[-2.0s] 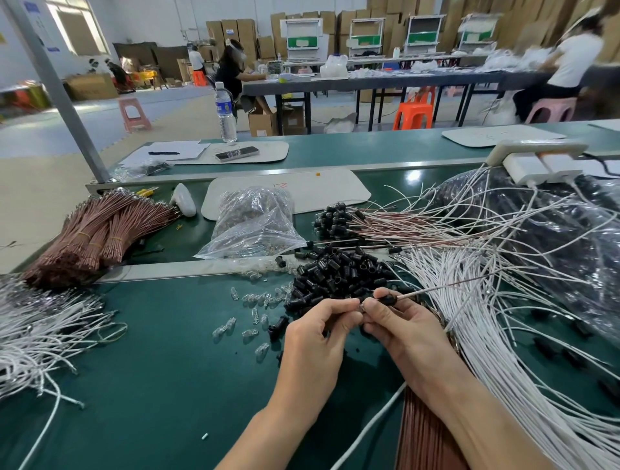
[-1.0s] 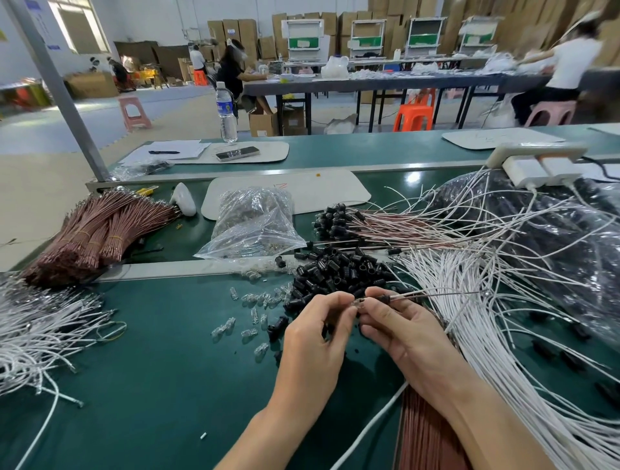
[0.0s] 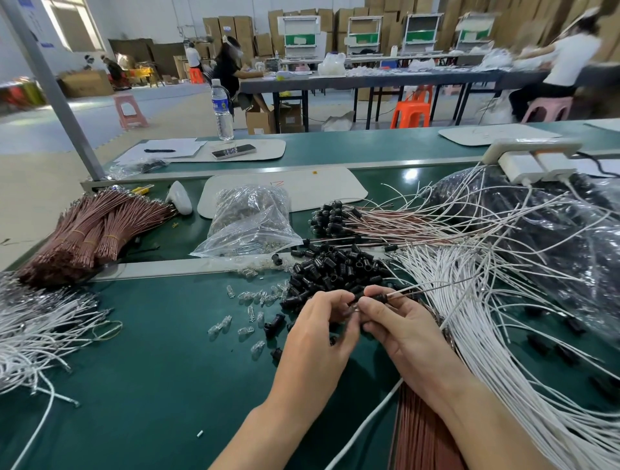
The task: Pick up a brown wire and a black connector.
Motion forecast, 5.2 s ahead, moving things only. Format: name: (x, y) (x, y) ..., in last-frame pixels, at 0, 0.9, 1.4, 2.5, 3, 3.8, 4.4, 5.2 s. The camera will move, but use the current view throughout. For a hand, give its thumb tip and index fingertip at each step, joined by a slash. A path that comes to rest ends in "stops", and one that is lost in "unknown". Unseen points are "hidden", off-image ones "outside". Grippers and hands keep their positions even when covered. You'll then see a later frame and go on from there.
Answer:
black connector with brown and white wires: (393, 295) (380, 292) (377, 294) (375, 293) (375, 299) (379, 302) (376, 303) (351, 218)
left hand: (358, 318)/(356, 303) (349, 309)/(347, 302) (348, 309)/(346, 300) (342, 308)/(346, 293) (355, 309)/(352, 298) (343, 299)/(339, 312) (337, 300)/(333, 320) (297, 227)/(301, 221)
right hand: (365, 304)/(361, 289) (374, 285)/(354, 289) (371, 290)/(351, 290) (360, 302)/(346, 301) (360, 299)/(353, 291) (366, 298)/(354, 298) (360, 299)/(349, 301) (429, 196)/(406, 203)

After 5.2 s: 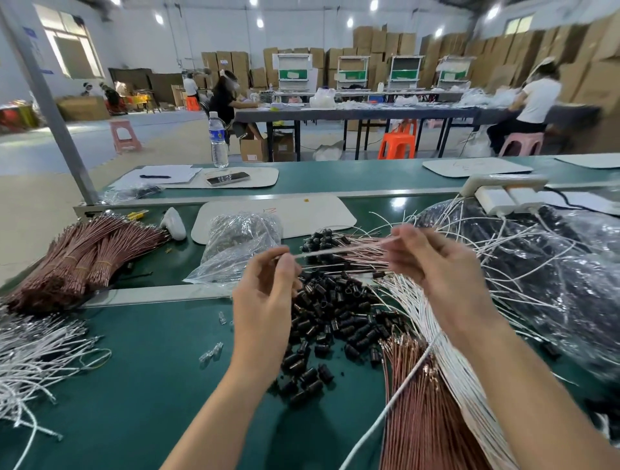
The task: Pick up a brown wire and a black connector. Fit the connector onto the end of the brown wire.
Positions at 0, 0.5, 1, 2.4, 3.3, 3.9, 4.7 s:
black connector with brown and white wires: (339, 250) (363, 251) (380, 258) hidden hidden hidden hidden
left hand: (289, 258)/(293, 252) (318, 242)/(304, 238) (389, 365)/(364, 384) (243, 302)/(249, 304) (243, 303)/(248, 301) (249, 302)/(249, 301) (254, 306)/(255, 302)
right hand: (409, 231)/(389, 237) (411, 258)/(406, 263) (405, 296)/(394, 280) (346, 332)/(345, 323) (350, 296)/(342, 284) (350, 304)/(345, 292) (359, 300)/(342, 295)

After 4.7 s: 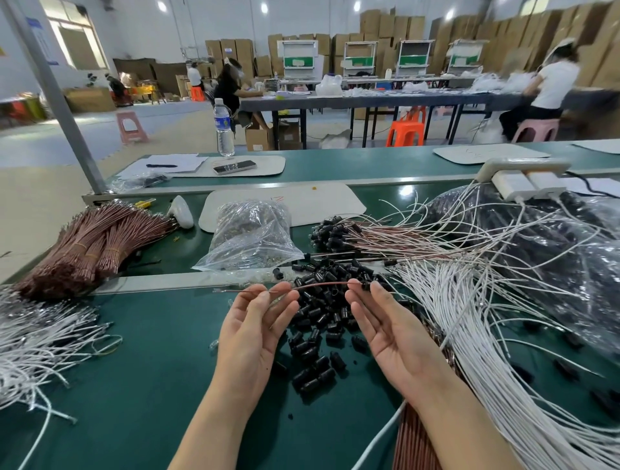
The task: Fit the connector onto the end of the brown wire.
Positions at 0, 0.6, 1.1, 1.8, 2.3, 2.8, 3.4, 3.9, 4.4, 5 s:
brown wire: (298, 287) (300, 290) (297, 291) (351, 301) (445, 280) (448, 280) (445, 270) (411, 275) (408, 282) (398, 285)
black connector: (365, 287) (363, 288) (354, 292) (366, 293) (454, 275) (455, 275) (447, 268) (408, 277) (404, 285) (397, 286)
white wire: hidden hidden hidden hidden hidden hidden (414, 232) (346, 270) (278, 308) (282, 324)
left hand: (265, 292)/(266, 288) (264, 290)/(265, 287) (262, 285)/(269, 282) (342, 317)/(330, 294) (386, 277)/(378, 300) (394, 274)/(392, 290) (387, 196)/(395, 212) (163, 228)/(175, 232) (274, 275)/(271, 269) (321, 307)/(325, 309)
right hand: (373, 286)/(355, 282) (369, 289)/(356, 282) (360, 297)/(357, 284) (366, 291)/(362, 277) (452, 273)/(452, 259) (452, 274)/(454, 259) (446, 269)/(447, 254) (406, 278)/(404, 260) (402, 286)/(396, 267) (400, 284)/(390, 271)

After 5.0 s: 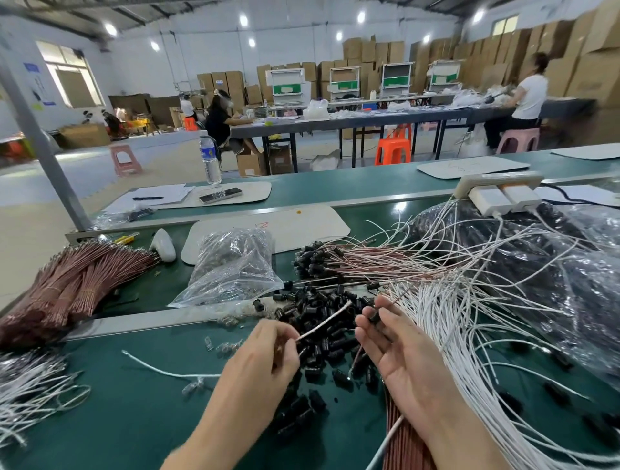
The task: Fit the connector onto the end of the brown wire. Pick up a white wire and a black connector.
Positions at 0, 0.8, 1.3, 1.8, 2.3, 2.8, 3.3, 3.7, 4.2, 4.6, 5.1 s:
brown wire: (376, 314) (360, 348) (372, 342) (372, 341) (380, 339) (381, 319) (371, 320) (367, 323) (364, 323) (352, 327) (345, 331)
black connector: (376, 316) (360, 340) (366, 342) (371, 344) (376, 345) (377, 328) (369, 320) (367, 323) (364, 324) (350, 330) (345, 331)
white wire: (254, 366) (231, 393) (234, 407) (232, 413) (231, 411) (235, 405) (238, 404) (237, 406) (234, 406) (226, 405) (224, 405)
left hand: (295, 344)/(300, 346) (300, 386)/(304, 385) (304, 399)/(304, 395) (303, 384)/(298, 381) (301, 386)/(294, 386) (304, 379)/(297, 383) (305, 386)/(308, 384) (306, 386)/(309, 384) (304, 384)/(306, 383) (297, 373)/(288, 377) (291, 371)/(287, 378)
right hand: (378, 313)/(367, 300) (346, 327)/(330, 324) (348, 325)/(339, 317) (349, 320)/(353, 331) (363, 321)/(353, 320) (371, 316)/(362, 307) (374, 312)/(357, 305) (370, 314)/(357, 310) (368, 315)/(351, 313) (352, 321)/(342, 315) (346, 334)/(334, 316)

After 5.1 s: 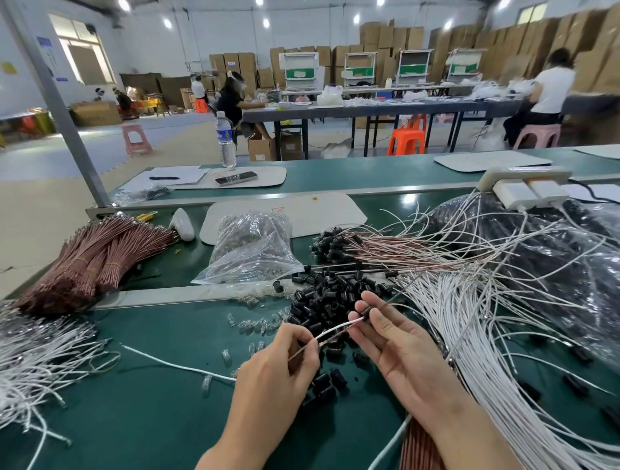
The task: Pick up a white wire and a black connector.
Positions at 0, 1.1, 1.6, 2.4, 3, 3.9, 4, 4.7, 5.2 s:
brown wire: (368, 313) (343, 324) (346, 321) (345, 326) (344, 324) (337, 324) (331, 317) (317, 299) (302, 301)
black connector: (368, 313) (332, 330) (335, 327) (325, 335) (327, 335) (318, 329) (304, 319) (268, 304) (252, 300)
white wire: (252, 375) (205, 376) (211, 375) (209, 371) (220, 368) (260, 352) (274, 332) (357, 276) (359, 278)
left hand: (318, 347)/(312, 354) (313, 350)/(303, 357) (320, 349)/(313, 353) (314, 344)/(311, 355) (324, 347)/(315, 348) (313, 337)/(313, 325) (298, 330)/(297, 316) (261, 312)/(263, 300) (245, 310)/(247, 297)
right hand: (369, 315)/(357, 298) (332, 337)/(324, 314) (336, 335)/(326, 312) (325, 344)/(329, 315) (329, 346)/(327, 316) (376, 303)/(367, 302) (388, 299)/(378, 298) (452, 285)/(443, 280) (491, 280)/(478, 273)

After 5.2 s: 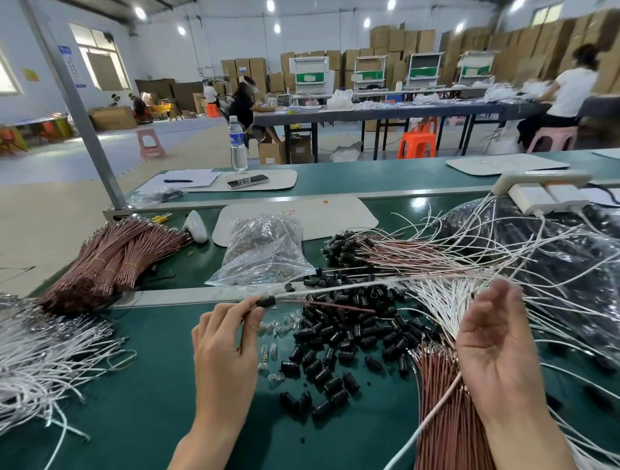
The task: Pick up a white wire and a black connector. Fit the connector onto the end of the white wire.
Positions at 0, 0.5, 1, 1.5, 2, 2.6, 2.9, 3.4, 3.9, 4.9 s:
brown wire: (315, 303) (248, 244) (374, 311) (395, 316) (392, 313) (394, 320) (396, 323) (413, 324) (409, 323) (402, 323)
black connector: (265, 302) (220, 280) (336, 324) (371, 314) (371, 313) (351, 332) (354, 332) (359, 332) stops
white wire: (373, 282) (339, 257) (412, 288) (427, 311) (424, 308) (417, 311) (418, 314) stops
left hand: (259, 312)/(260, 299) (210, 291)/(230, 296) (329, 335)/(336, 322) (320, 339)/(324, 335) (323, 344)/(327, 336) (330, 348)/(333, 343) (332, 350)/(331, 349) (326, 343)/(333, 352) (329, 346)/(332, 354) (334, 350)/(336, 352)
right hand: (508, 286)/(494, 278) (453, 284)/(440, 272) (346, 325)/(335, 310) (381, 311)/(370, 305) (378, 313)/(368, 304) (353, 321)/(343, 324) (341, 337)/(340, 324) (338, 339)/(343, 326) (336, 343)/(341, 327) (335, 345)/(338, 325)

